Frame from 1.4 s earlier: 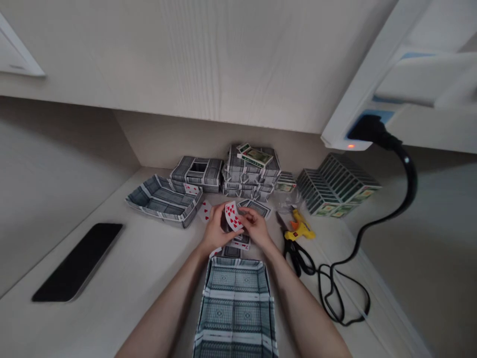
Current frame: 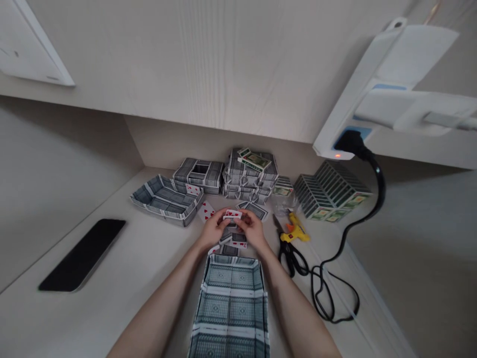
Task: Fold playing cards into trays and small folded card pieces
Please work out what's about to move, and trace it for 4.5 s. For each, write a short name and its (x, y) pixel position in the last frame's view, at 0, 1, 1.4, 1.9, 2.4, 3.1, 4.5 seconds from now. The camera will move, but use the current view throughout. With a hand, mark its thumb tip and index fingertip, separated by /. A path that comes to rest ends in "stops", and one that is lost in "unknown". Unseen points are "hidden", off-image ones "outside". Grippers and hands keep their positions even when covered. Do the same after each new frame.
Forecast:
left hand: (230, 220)/(231, 210) (231, 220)/(228, 212) (231, 219)/(229, 216) (230, 219)/(229, 220) (228, 222)/(230, 217) (230, 222)/(230, 223) (231, 222)/(231, 222)
right hand: (236, 220)/(238, 213) (235, 221)/(235, 216) (235, 220)/(235, 218) (235, 221)/(235, 218) (233, 224)/(234, 219) (234, 222)/(235, 223) (235, 221)/(235, 225)

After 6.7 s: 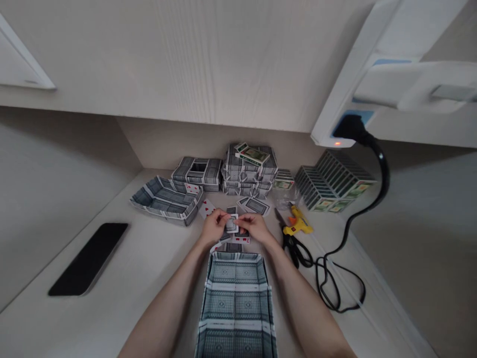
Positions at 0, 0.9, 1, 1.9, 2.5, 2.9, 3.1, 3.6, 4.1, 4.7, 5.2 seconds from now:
right hand: (235, 221)/(236, 225) (234, 220)/(237, 223) (234, 220)/(237, 222) (243, 216)/(240, 213) (239, 216)/(238, 215) stops

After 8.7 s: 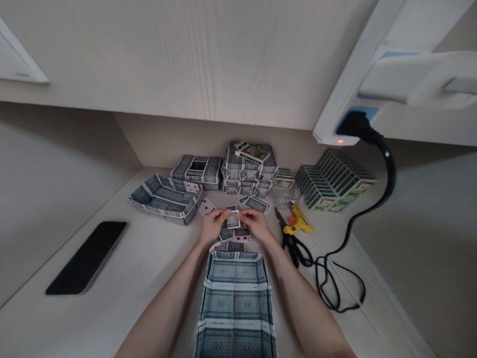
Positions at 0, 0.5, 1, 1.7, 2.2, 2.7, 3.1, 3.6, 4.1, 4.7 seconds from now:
left hand: (230, 212)/(230, 216) (228, 213)/(225, 223) (230, 213)/(227, 223) (235, 218)/(231, 229) (235, 219)/(232, 231) (235, 219)/(231, 233) (231, 216)/(234, 216) (223, 210)/(227, 204) (229, 212)/(230, 213) (232, 219)/(234, 217)
right hand: (237, 216)/(238, 217) (236, 217)/(237, 219) (238, 215)/(239, 218) (238, 215)/(241, 219) (238, 216)/(241, 220) (239, 213)/(242, 219) (245, 208)/(241, 215) (238, 216)/(239, 211) stops

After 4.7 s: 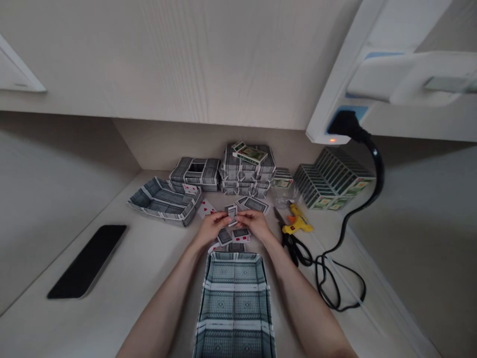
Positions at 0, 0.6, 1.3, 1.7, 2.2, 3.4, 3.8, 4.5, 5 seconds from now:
red number playing card: (232, 215) (231, 217) (226, 216) (218, 214) (221, 223) (219, 227) stops
red face playing card: (256, 205) (256, 205) (256, 205) (253, 206) (249, 206) (232, 212) (230, 211) stops
left hand: (231, 219)/(234, 218) (229, 218)/(229, 223) (227, 214)/(223, 227) (218, 209)/(220, 211) (223, 211)/(225, 211) (237, 224)/(229, 201) (234, 219)/(228, 203) (231, 215)/(227, 203) (230, 215)/(228, 204)
right hand: (236, 218)/(235, 215) (233, 220)/(238, 220) (242, 211)/(240, 214) (250, 212)/(256, 203) (256, 207)/(253, 203) (239, 215)/(238, 203) (236, 219)/(237, 207) (234, 215)/(236, 212) (232, 223)/(234, 212)

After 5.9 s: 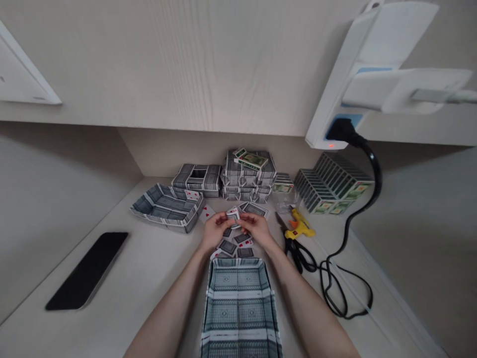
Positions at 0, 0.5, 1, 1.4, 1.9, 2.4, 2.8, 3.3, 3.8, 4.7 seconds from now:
red face playing card: (233, 215) (234, 216) (236, 219) (236, 220) (236, 220) (237, 222) stops

